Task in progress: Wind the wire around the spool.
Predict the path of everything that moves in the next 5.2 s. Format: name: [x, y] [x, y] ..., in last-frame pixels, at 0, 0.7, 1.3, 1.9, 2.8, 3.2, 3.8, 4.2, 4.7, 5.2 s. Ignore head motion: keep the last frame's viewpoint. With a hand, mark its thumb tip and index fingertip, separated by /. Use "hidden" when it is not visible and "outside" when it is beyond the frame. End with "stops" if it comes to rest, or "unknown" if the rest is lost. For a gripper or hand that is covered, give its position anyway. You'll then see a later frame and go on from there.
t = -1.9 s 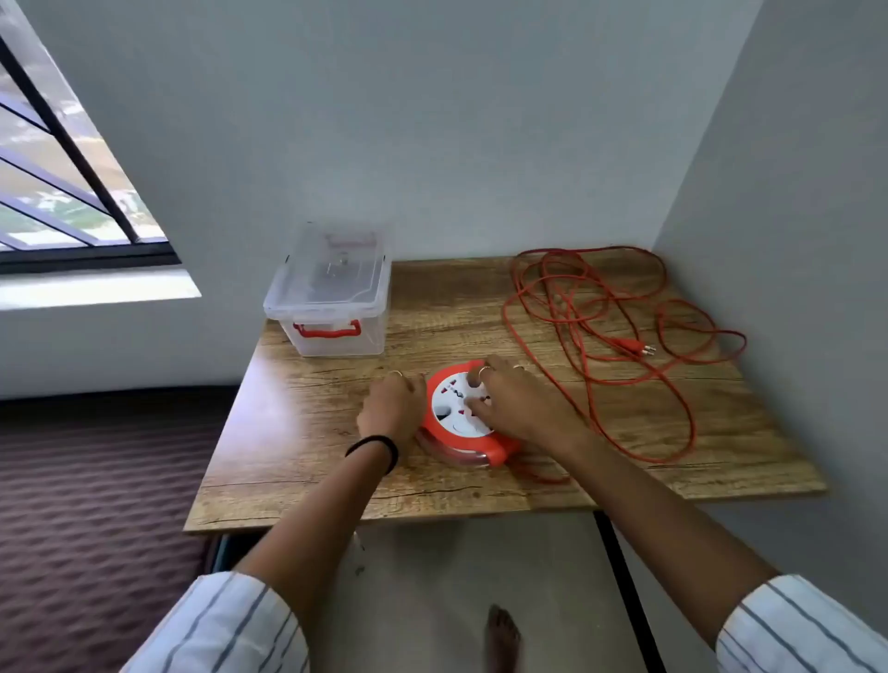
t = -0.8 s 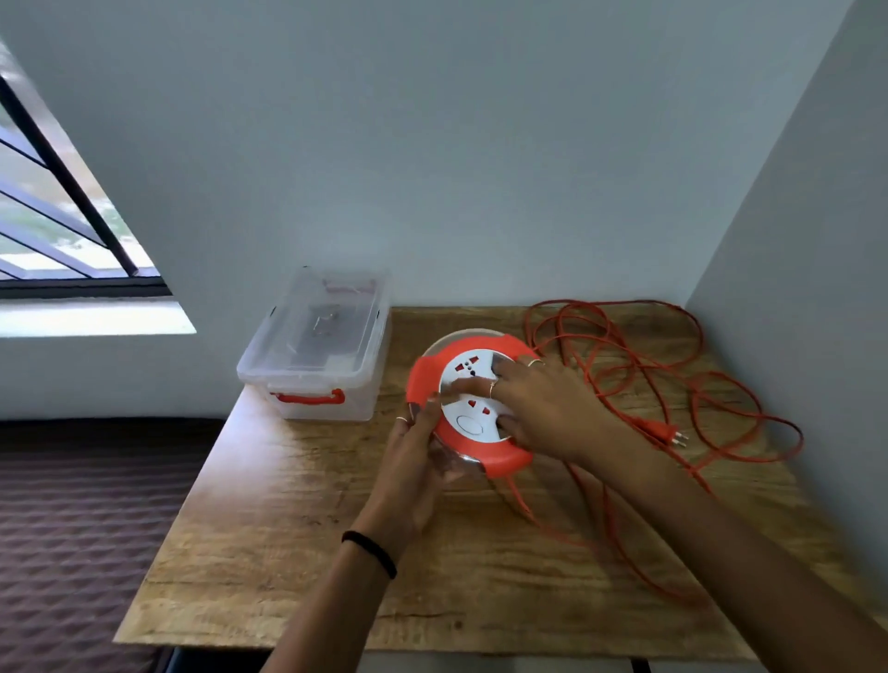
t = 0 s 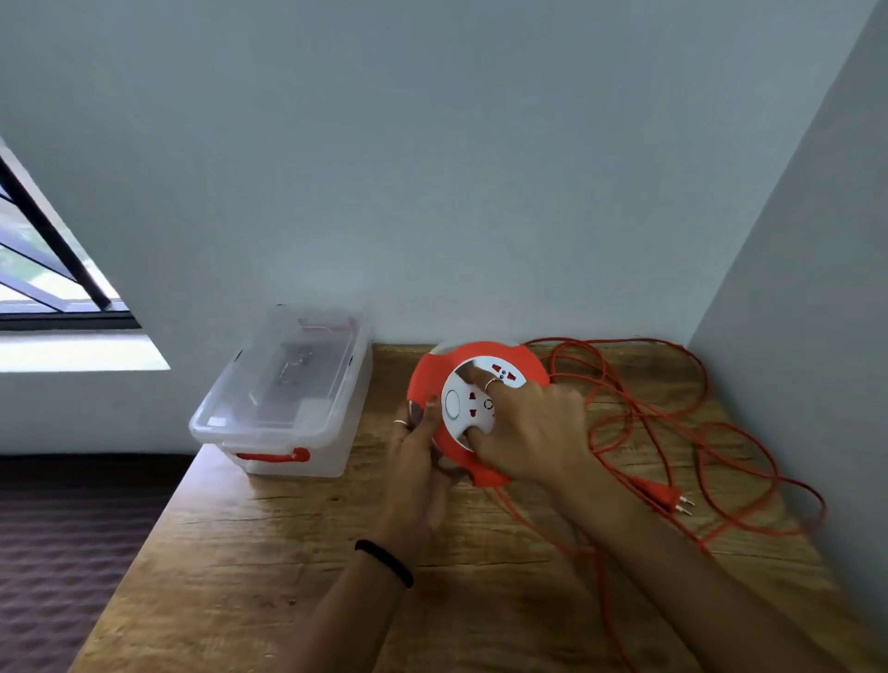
orange and white extension cord reel: [479, 409] [482, 376] [484, 393] [488, 390] [492, 375] [495, 371] [494, 375] [497, 377] [496, 379] [495, 389]
left hand: [440, 399]/[446, 387] [442, 367]/[451, 353] [442, 377]/[452, 366] [445, 374]/[453, 365] [451, 363]/[459, 347] [453, 362]/[459, 349] [455, 363]/[464, 352] [458, 367]/[464, 352] [457, 368]/[462, 363] [451, 342]/[451, 373]
right hand: [469, 439]/[470, 379] [505, 411]/[459, 367] [536, 413]/[469, 400] [514, 412]/[439, 376] [497, 419]/[481, 411] [486, 381]/[462, 363] [529, 384]/[461, 354] [526, 409]/[482, 376] [520, 417]/[479, 366] [525, 421]/[463, 382]

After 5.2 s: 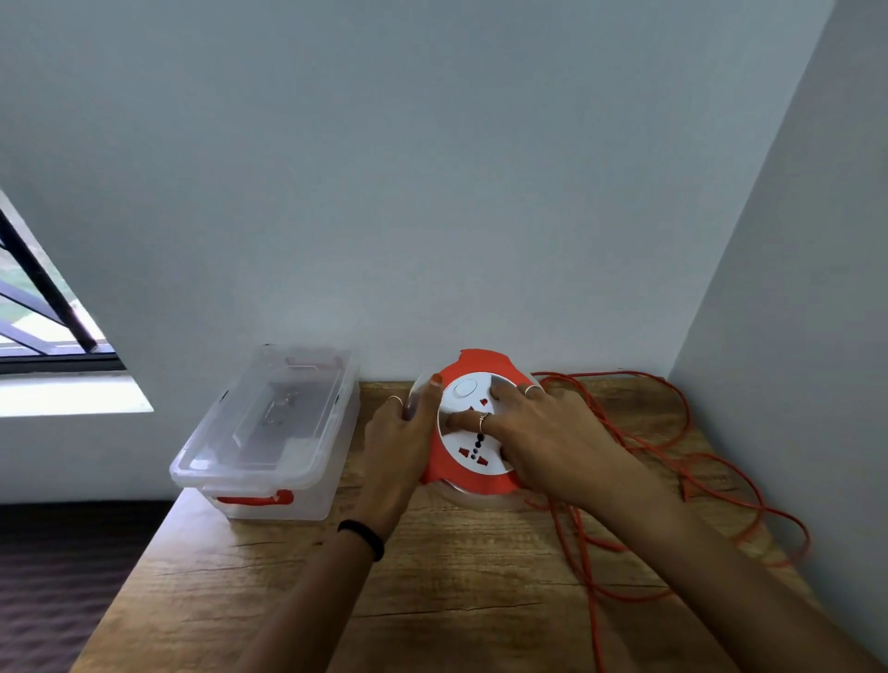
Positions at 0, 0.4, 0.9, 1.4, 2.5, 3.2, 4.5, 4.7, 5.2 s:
left hand: [434, 379]/[435, 409] [441, 378]/[447, 403] [438, 370]/[451, 395] [421, 365]/[439, 376] [437, 369]/[453, 382] [438, 367]/[451, 382] [458, 370]/[461, 397] [455, 373]/[464, 399] [450, 373]/[460, 387]
right hand: [509, 456]/[446, 419] [513, 465]/[459, 415] [459, 431]/[470, 365] [540, 452]/[459, 421] [521, 456]/[460, 425] [477, 444]/[476, 378] [526, 439]/[465, 452] [532, 443]/[464, 446] [514, 458]/[474, 410]

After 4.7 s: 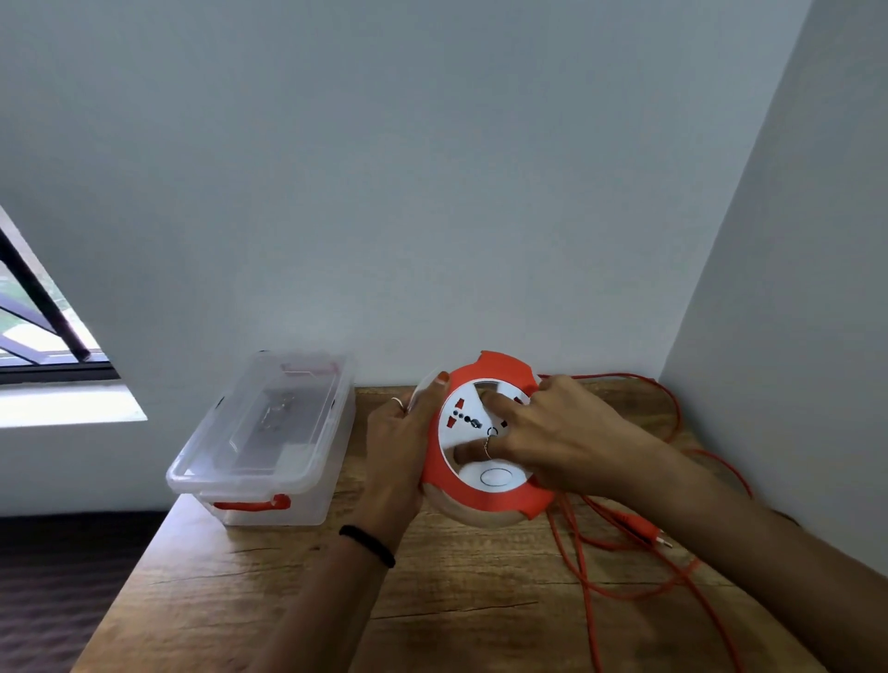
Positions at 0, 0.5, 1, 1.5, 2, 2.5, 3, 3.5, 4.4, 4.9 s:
orange and white extension cord reel: [484, 437] [482, 425] [482, 421] [473, 416] [484, 437] [482, 436] [479, 409] [469, 412] [477, 436] [480, 431]
left hand: [450, 376]/[459, 401] [445, 375]/[455, 389] [439, 374]/[454, 389] [422, 369]/[444, 382] [445, 374]/[460, 390] [442, 373]/[456, 395] [428, 363]/[441, 379] [418, 370]/[434, 380] [433, 372]/[450, 391] [430, 390]/[439, 406]
right hand: [526, 443]/[459, 448] [508, 458]/[468, 412] [472, 460]/[477, 410] [527, 410]/[469, 387] [516, 439]/[444, 447] [520, 435]/[449, 435] [474, 448]/[469, 384] [455, 396]/[455, 356] [514, 449]/[443, 416] [463, 459]/[472, 388]

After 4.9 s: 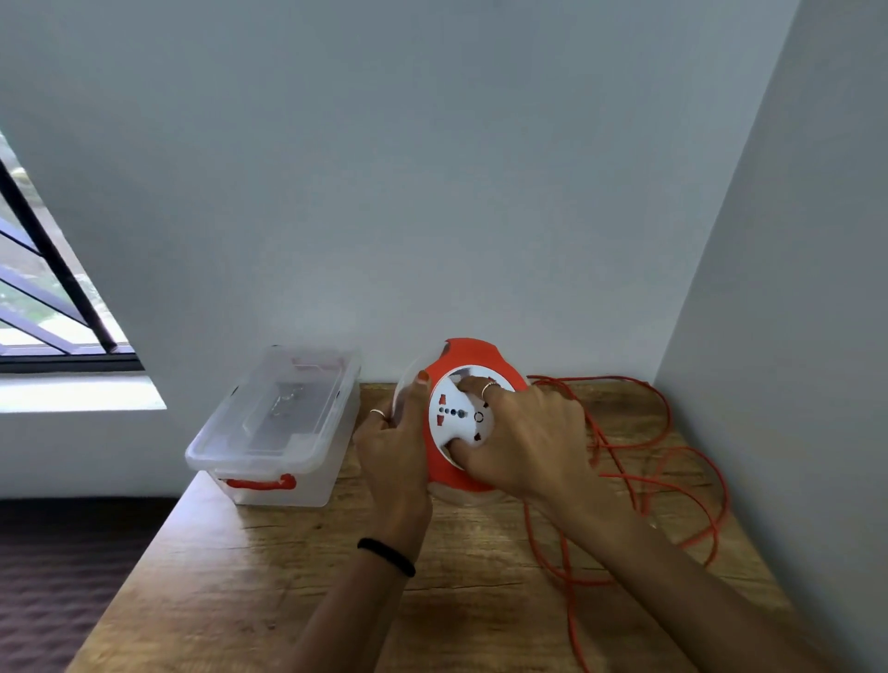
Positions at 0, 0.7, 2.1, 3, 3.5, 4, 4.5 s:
orange and white extension cord reel: [468, 418] [448, 421] [440, 410] [434, 410] [442, 408] [427, 398] [433, 407]
left hand: [423, 379]/[432, 394] [405, 373]/[417, 384] [405, 371]/[418, 377] [398, 371]/[408, 379] [409, 369]/[419, 382] [388, 365]/[402, 366] [395, 372]/[404, 374]
right hand: [451, 442]/[462, 379] [479, 425]/[435, 388] [437, 376]/[456, 382] [422, 440]/[425, 385] [415, 390]/[456, 363] [447, 419]/[401, 383] [460, 436]/[399, 393]

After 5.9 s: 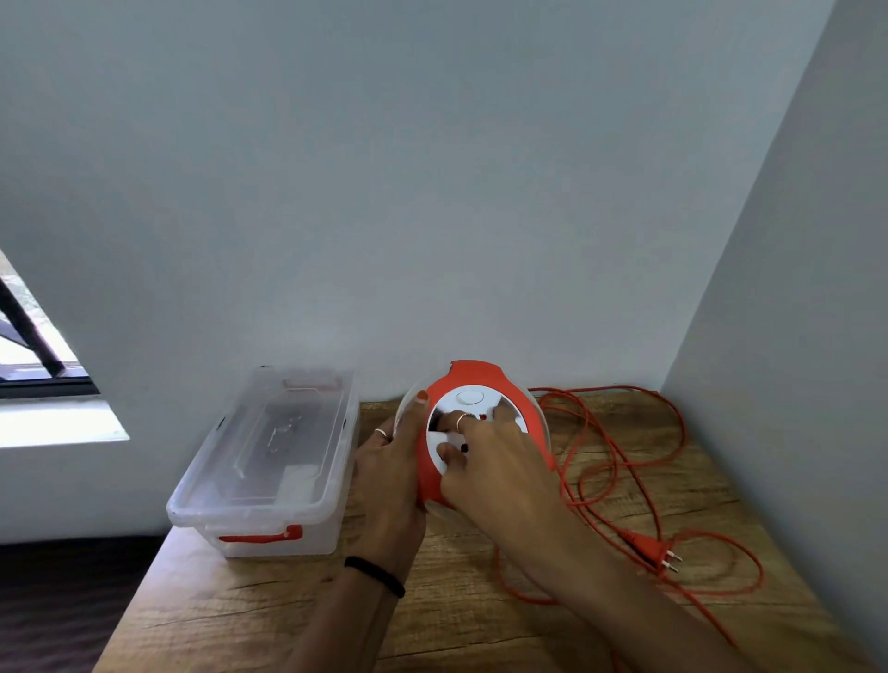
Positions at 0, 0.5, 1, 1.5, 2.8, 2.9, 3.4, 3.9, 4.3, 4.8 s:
orange and white extension cord reel: [476, 441] [457, 431] [469, 437] [487, 437] [485, 459] [488, 455] [482, 454] [482, 462] [481, 459] [489, 464]
left hand: [423, 398]/[434, 401] [408, 392]/[425, 396] [422, 391]/[437, 397] [438, 389]/[451, 407] [455, 402]/[436, 449] [451, 395]/[433, 445] [441, 381]/[433, 419] [447, 388]/[440, 421] [454, 384]/[415, 437] [452, 401]/[442, 446]
right hand: [445, 445]/[430, 411] [466, 414]/[456, 387] [482, 471]/[437, 397] [468, 478]/[481, 421] [447, 456]/[486, 413] [449, 449]/[486, 399] [530, 492]/[469, 441] [506, 485]/[437, 459] [485, 485]/[459, 439] [464, 459]/[477, 396]

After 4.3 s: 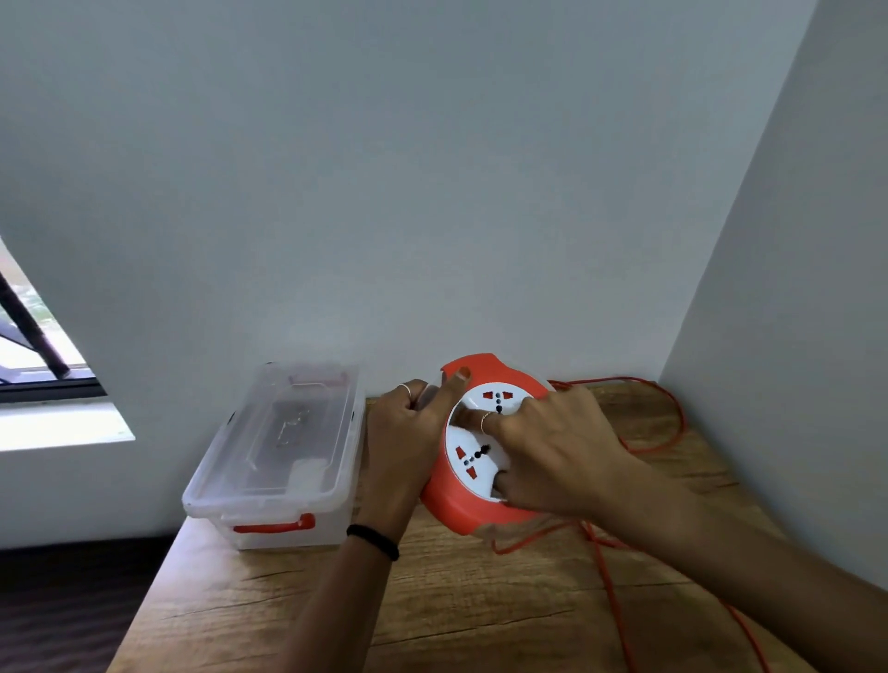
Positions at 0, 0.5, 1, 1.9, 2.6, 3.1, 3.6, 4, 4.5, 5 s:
orange and white extension cord reel: [491, 443] [498, 448] [495, 439] [489, 437] [482, 424] [469, 406] [470, 425] [470, 419] [477, 425] [460, 410]
left hand: [463, 371]/[426, 424] [461, 388]/[451, 433] [448, 373]/[439, 418] [464, 368]/[436, 418] [434, 368]/[431, 412] [418, 349]/[422, 388] [423, 364]/[426, 399] [425, 351]/[419, 398] [426, 368]/[433, 414] [404, 362]/[417, 384]
right hand: [496, 467]/[469, 425] [474, 444]/[484, 384] [553, 447]/[476, 418] [528, 467]/[475, 449] [464, 428]/[456, 370] [456, 426]/[459, 363] [441, 428]/[436, 362] [420, 426]/[435, 353] [442, 382]/[480, 361] [456, 434]/[466, 394]

